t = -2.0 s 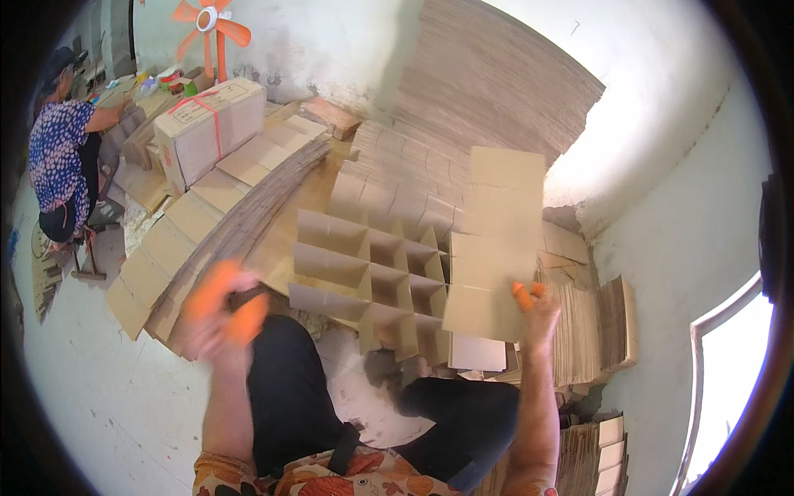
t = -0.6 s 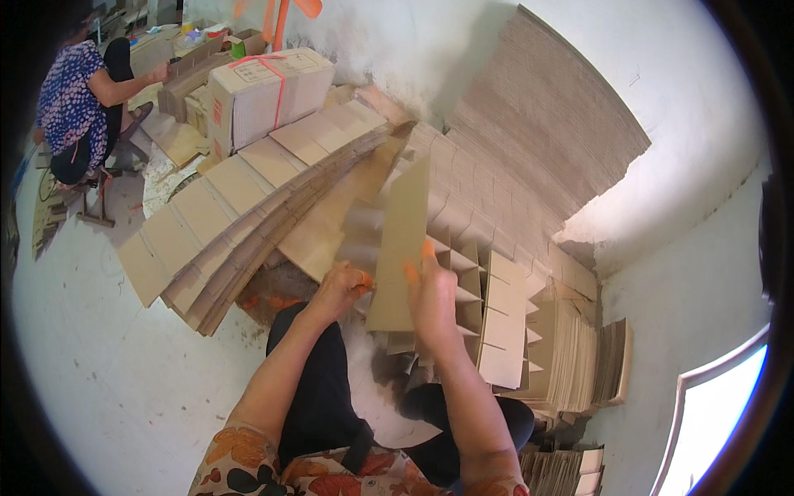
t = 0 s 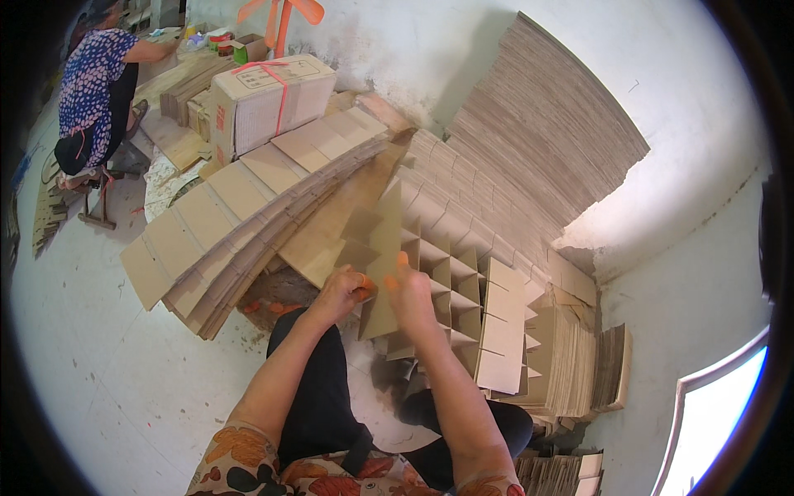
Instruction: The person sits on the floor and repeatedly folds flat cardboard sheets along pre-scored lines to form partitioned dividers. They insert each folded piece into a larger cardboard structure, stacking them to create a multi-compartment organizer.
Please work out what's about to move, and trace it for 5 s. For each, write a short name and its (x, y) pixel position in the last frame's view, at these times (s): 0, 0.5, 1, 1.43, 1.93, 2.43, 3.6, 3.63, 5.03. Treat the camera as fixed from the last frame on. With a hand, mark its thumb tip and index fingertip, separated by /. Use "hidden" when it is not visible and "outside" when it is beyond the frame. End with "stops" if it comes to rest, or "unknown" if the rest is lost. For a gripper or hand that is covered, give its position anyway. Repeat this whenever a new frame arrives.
cardboard divider grid: (437, 288) (437, 288) (436, 296) (441, 296) (437, 301) (410, 296) (398, 113) (396, 116) (269, 163)
short slotted cardboard strip: (501, 325) (501, 325) (501, 325) (501, 325) (489, 332) (489, 330) (531, 357) (531, 360) (502, 291)
left hand: (365, 294)/(371, 288) (364, 294)/(372, 286) (355, 300)/(364, 271) (365, 307)/(405, 267) (384, 295)/(410, 270) (391, 285)/(407, 262) (277, 189)/(308, 148) (274, 190)/(300, 151) (467, 279)/(464, 275)
right hand: (388, 280)/(396, 271) (383, 287)/(384, 285) (369, 282)/(376, 276) (424, 302)/(432, 310) (501, 346)/(521, 332) (513, 338)/(519, 327) (542, 359)/(546, 368) (543, 361)/(548, 371) (515, 311)/(520, 305)

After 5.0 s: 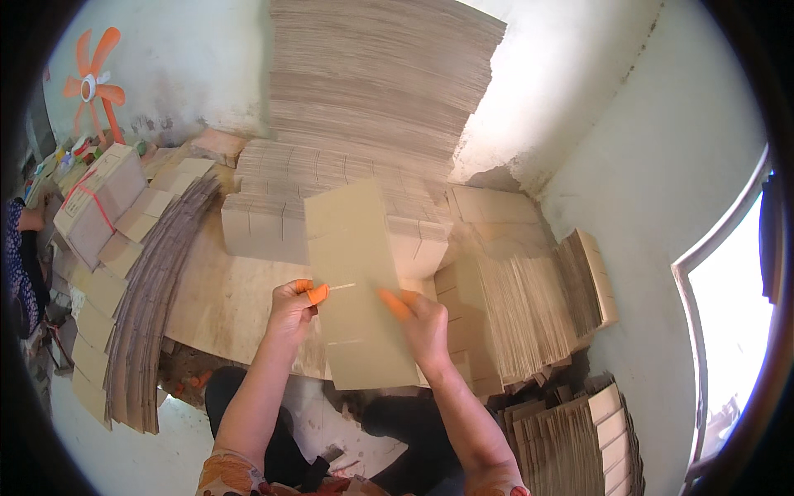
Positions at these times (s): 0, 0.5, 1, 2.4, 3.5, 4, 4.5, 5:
short slotted cardboard strip: (360, 285) (471, 237) (461, 231) (443, 231) (450, 234) (442, 231) (438, 235) (438, 246)
long slotted cardboard strip: (292, 238) (292, 238) (337, 240) (339, 287) (373, 299) (375, 298) (371, 305) (372, 310)
long slotted cardboard strip: hidden hidden hidden (331, 239) (331, 239) (330, 242) (343, 253) (353, 257)
left hand: (321, 287)/(320, 282) (392, 257)/(383, 236) (388, 243)/(392, 239) (402, 291)/(401, 291) (395, 250)/(395, 231) (389, 244)/(398, 237) (401, 254)/(406, 249) (411, 263)/(415, 260)
right hand: (385, 303)/(395, 290) (469, 282)/(492, 256) (458, 282)/(485, 256) (448, 287)/(464, 264) (454, 302)/(468, 269) (449, 302)/(467, 264) (452, 305)/(459, 267) (445, 310)/(457, 270)

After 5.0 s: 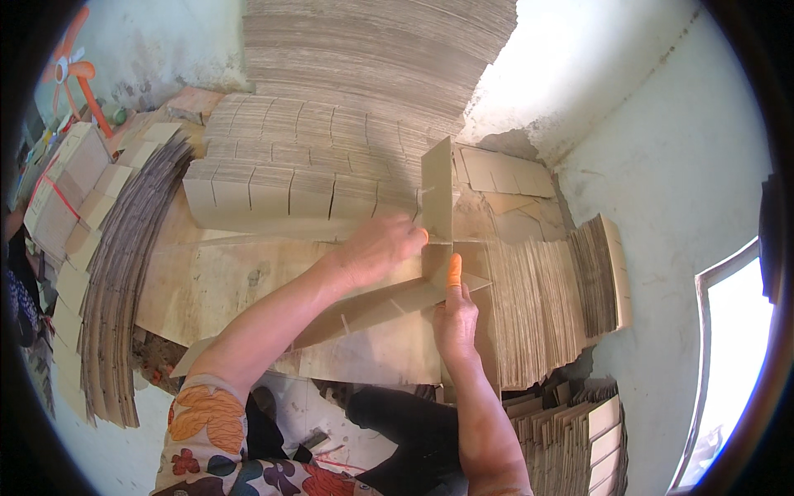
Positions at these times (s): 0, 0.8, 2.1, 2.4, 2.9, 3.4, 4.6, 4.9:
short slotted cardboard strip: (438, 223) (451, 239) (441, 243) (439, 245) (435, 265) (403, 292) hidden hidden
long slotted cardboard strip: (341, 319) (344, 343) (343, 343) (341, 343) (327, 353) (301, 349) (294, 361) (290, 364)
long slotted cardboard strip: (323, 242) (342, 280) (339, 291) (336, 293) (326, 298) (295, 302) (269, 308) (269, 308)
long slotted cardboard strip: (304, 202) (304, 202) (306, 207) (299, 221) (314, 231) (280, 275) (269, 282) (269, 282)
short slotted cardboard strip: hidden hidden hidden hidden hidden (463, 304) (421, 304) (397, 311)
left hand: (402, 245)/(407, 242) (377, 229)/(388, 201) (381, 205)/(386, 203) (382, 208)/(386, 209) (392, 224)/(391, 224) (357, 262)/(358, 246) (305, 356)/(307, 348) (307, 359)/(306, 349)
right hand: (441, 302)/(459, 256) (458, 327)/(473, 289) (456, 331)/(464, 291) (455, 334)/(465, 289) (450, 346)/(457, 301) (437, 356)/(432, 332) (460, 364)/(486, 325) (432, 366)/(451, 330)

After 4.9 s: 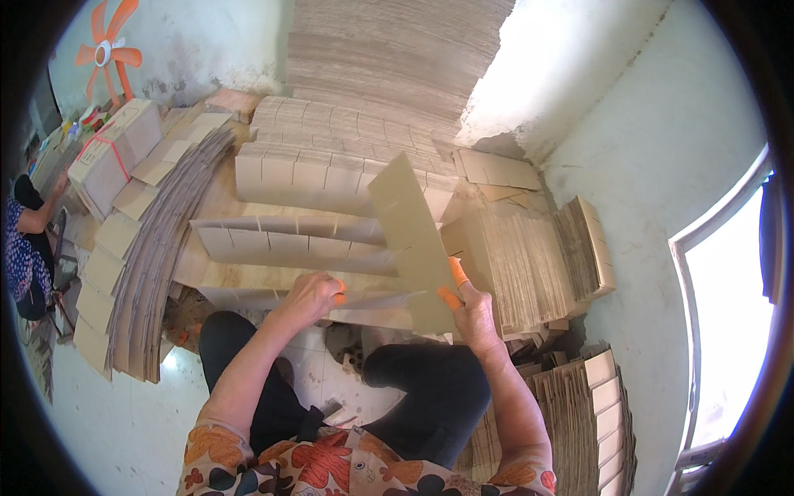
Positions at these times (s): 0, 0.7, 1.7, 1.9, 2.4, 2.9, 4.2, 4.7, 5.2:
short slotted cardboard strip: (416, 244) (410, 251) (371, 265) stops
short slotted cardboard strip: hidden hidden hidden (468, 269) (478, 267) (411, 238) (354, 251) (350, 266) (354, 268)
left hand: (339, 298)/(339, 289) (336, 257)/(342, 253) (340, 258)/(344, 239) (330, 283)/(330, 259) (321, 296)/(318, 274) (333, 308)/(333, 294) (334, 297)/(333, 296) (335, 295)/(337, 290) (309, 305)/(308, 279)
right hand: (443, 292)/(456, 257) (444, 288)/(444, 254) (460, 281)/(464, 271) (486, 296)/(505, 287) (498, 282)/(509, 291) (441, 260)/(454, 230) (378, 273)/(376, 272) (372, 275)/(369, 272) (488, 307)/(505, 294)

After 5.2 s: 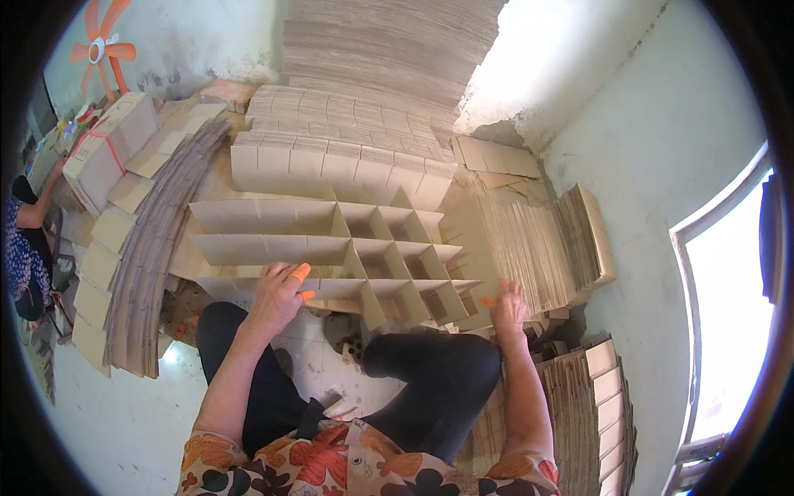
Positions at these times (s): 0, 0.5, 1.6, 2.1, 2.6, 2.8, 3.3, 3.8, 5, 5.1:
long slotted cardboard strip: (333, 291) (326, 291) (317, 287) (316, 288) (318, 287) (325, 290) (324, 289) (326, 289) (311, 293) (311, 293)
short slotted cardboard strip: (471, 258) (462, 194) (325, 228) (317, 237) (311, 257) stops
short slotted cardboard strip: hidden hidden hidden hidden hidden hidden (481, 242) (513, 177) (275, 235) (273, 236)
left hand: (307, 294)/(306, 267) (295, 290)/(294, 282) (301, 285)/(300, 284) (299, 281)/(299, 282) (301, 285)/(303, 275) (287, 293)/(286, 265) (265, 289)/(259, 262) (256, 287)/(252, 265) (255, 274)/(258, 273) (255, 274)/(258, 273)
right hand: (488, 296)/(506, 283) (470, 254)/(496, 222) (357, 266)/(355, 241) (339, 272)/(340, 229) (350, 277)/(355, 255) (470, 256)/(483, 246) (498, 281)/(515, 281) (525, 248)/(528, 244) (292, 272)/(292, 252) (289, 273)/(288, 253)

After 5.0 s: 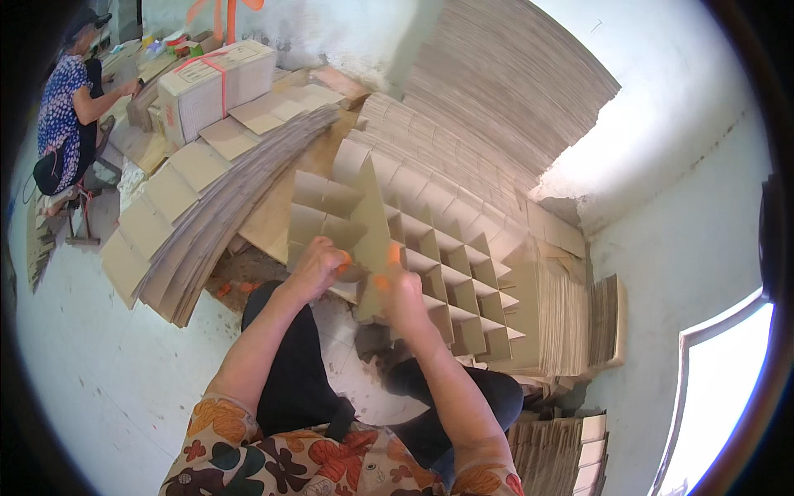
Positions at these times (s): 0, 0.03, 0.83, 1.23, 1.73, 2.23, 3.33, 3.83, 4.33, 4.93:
short slotted cardboard strip: (489, 291) (489, 291) (489, 291) (489, 291) (489, 291) (489, 291) (489, 291) (489, 291) (489, 291) (475, 300)
long slotted cardboard strip: (387, 301) (387, 302) (398, 304) (402, 305) (399, 305) (382, 299) (392, 302) (395, 306) (388, 298) (378, 287)
short slotted cardboard strip: (464, 295) (464, 295) (464, 295) (464, 295) (464, 295) (464, 295) (464, 295) (464, 295) (464, 295) (443, 277)
short slotted cardboard strip: (434, 283) (434, 283) (434, 283) (434, 283) (434, 283) (434, 283) (434, 283) (434, 283) (434, 283) (419, 272)
short slotted cardboard strip: (398, 236) (398, 236) (398, 236) (398, 236) (398, 236) (398, 236) (398, 236) (398, 236) (398, 236) (394, 259)
short slotted cardboard strip: (371, 238) (369, 239) (359, 254) (359, 254) (359, 254) (359, 254) (359, 254) (359, 254) (359, 254) (355, 244)
short slotted cardboard strip: hidden hidden hidden (519, 309) (571, 256) (365, 211) (337, 223) (332, 227) (325, 232) (320, 199)
left hand: (337, 266)/(342, 267) (337, 266)/(342, 267) (337, 274)/(341, 268) (338, 278)/(344, 262) (313, 270)/(316, 247) (309, 264)/(310, 256) (315, 264)/(316, 255) (315, 259)/(316, 252) (313, 257)/(314, 248) (333, 252)/(366, 214)
right hand: (381, 278)/(386, 260) (378, 278)/(383, 260) (445, 289)/(457, 269) (519, 353)/(538, 344) (559, 309)/(573, 302) (383, 258)/(398, 227) (343, 251)/(354, 220) (338, 262)/(349, 229) (324, 281)/(330, 260) (413, 280)/(430, 281)

